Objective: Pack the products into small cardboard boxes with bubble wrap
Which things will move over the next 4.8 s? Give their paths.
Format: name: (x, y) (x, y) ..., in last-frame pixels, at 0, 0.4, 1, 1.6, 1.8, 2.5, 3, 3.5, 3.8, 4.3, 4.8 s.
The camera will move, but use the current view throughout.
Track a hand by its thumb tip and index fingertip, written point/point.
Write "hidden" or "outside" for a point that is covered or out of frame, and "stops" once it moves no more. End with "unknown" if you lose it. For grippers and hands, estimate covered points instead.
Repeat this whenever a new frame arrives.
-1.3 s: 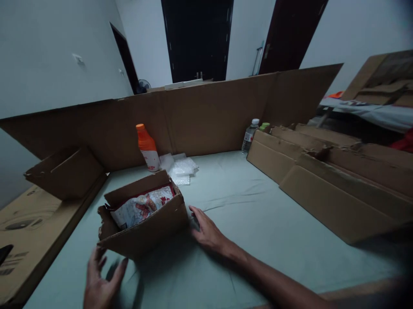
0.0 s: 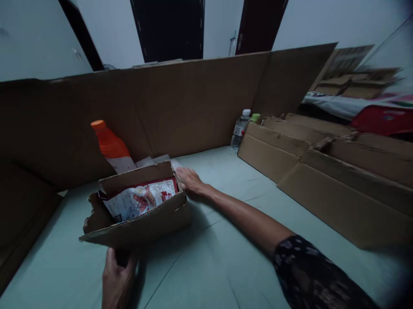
clear bubble wrap sheet: (177, 170) (193, 173) (208, 202) (207, 225) (211, 227) (209, 224) (218, 301) (207, 292) (201, 305) outside outside
left hand: (137, 246)/(126, 242) (135, 246)/(126, 241) (127, 250)/(121, 239) (123, 252)/(119, 236) (128, 273)/(126, 254) outside/(197, 296) outside/(199, 293) outside outside/(197, 303) outside outside
right hand: (180, 181)/(175, 175) (204, 178)/(197, 178) (182, 213)/(176, 200) (214, 268)/(210, 244) (224, 283)/(214, 251) (227, 257)/(217, 255) outside outside outside outside outside

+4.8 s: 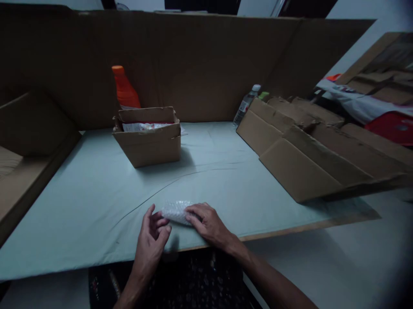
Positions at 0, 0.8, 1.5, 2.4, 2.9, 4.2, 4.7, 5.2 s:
small cardboard box with white snack pouch: (148, 137) (153, 134) (148, 130) (158, 128) (190, 148) (188, 124) stops
clear bubble wrap sheet: (177, 212) (186, 212) (144, 136) (170, 148) (184, 155) hidden hidden hidden
left hand: (166, 221)/(154, 205) (135, 140)/(138, 132) (138, 145)/(141, 145) (149, 142)/(142, 136) (169, 162)/(162, 155) (213, 202)/(220, 196) outside outside
right hand: (185, 216)/(181, 214) (191, 208)/(189, 208) (153, 136)/(152, 137) (184, 140)/(184, 132) (214, 178)/(217, 161) unknown

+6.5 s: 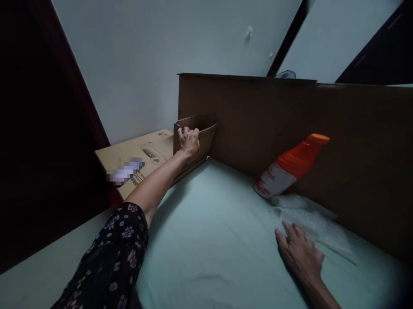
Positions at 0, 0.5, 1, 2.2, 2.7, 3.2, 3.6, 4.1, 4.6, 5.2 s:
small cardboard box with red snack bags: (196, 137) (210, 201) (191, 220) hidden hidden outside outside outside stops
clear bubble wrap sheet: (316, 227) (316, 227) (316, 227) (316, 235) outside outside outside outside outside outside
left hand: (196, 140)/(198, 134) (190, 208)/(195, 210) (173, 246)/(162, 207) unknown
right hand: (280, 228)/(282, 222) (284, 232)/(282, 225) (287, 240)/(284, 230) (328, 247)/(319, 233) outside outside outside outside unknown

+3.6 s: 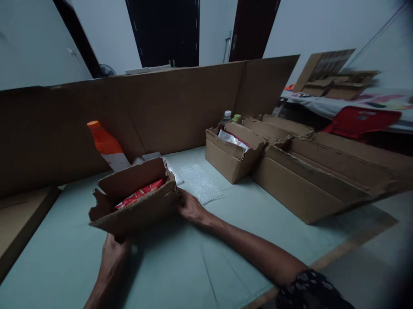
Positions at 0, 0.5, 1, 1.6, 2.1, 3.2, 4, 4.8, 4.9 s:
small cardboard box with red snack bags: (136, 202) (135, 194) (135, 194) (135, 194) (135, 194) (135, 194) (142, 194) (138, 191) (135, 191)
clear bubble wrap sheet: (200, 183) (198, 178) (183, 249) (178, 264) (176, 270) (183, 298) (136, 202) (156, 229) (159, 233)
left hand: (133, 230)/(126, 224) (134, 255)/(125, 241) outside/(184, 273) (176, 297)/(168, 269) (173, 289)/(168, 265) (164, 285)/(170, 260) (116, 222)/(122, 218) (121, 219)/(113, 209) (124, 216)/(117, 206)
right hand: (174, 206)/(169, 190) (204, 201)/(200, 194) (192, 294)/(194, 304) (195, 289)/(188, 288) (194, 299)/(184, 291) (191, 295)/(187, 286) (142, 192)/(144, 196) (168, 193)/(164, 183) (170, 191)/(165, 184)

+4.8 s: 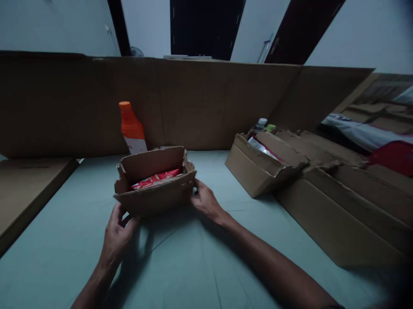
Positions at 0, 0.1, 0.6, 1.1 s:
small cardboard box with red snack bags: (156, 183) (153, 182) (186, 242) (234, 245)
clear bubble wrap sheet: (172, 228) (174, 233) (187, 261) (187, 261)
left hand: (138, 209)/(130, 196) (142, 207)/(134, 194) (139, 286)/(133, 273) (214, 255)/(203, 239)
right hand: (188, 194)/(184, 181) (190, 192)/(185, 183) (235, 282)/(236, 238) (275, 297)/(298, 248)

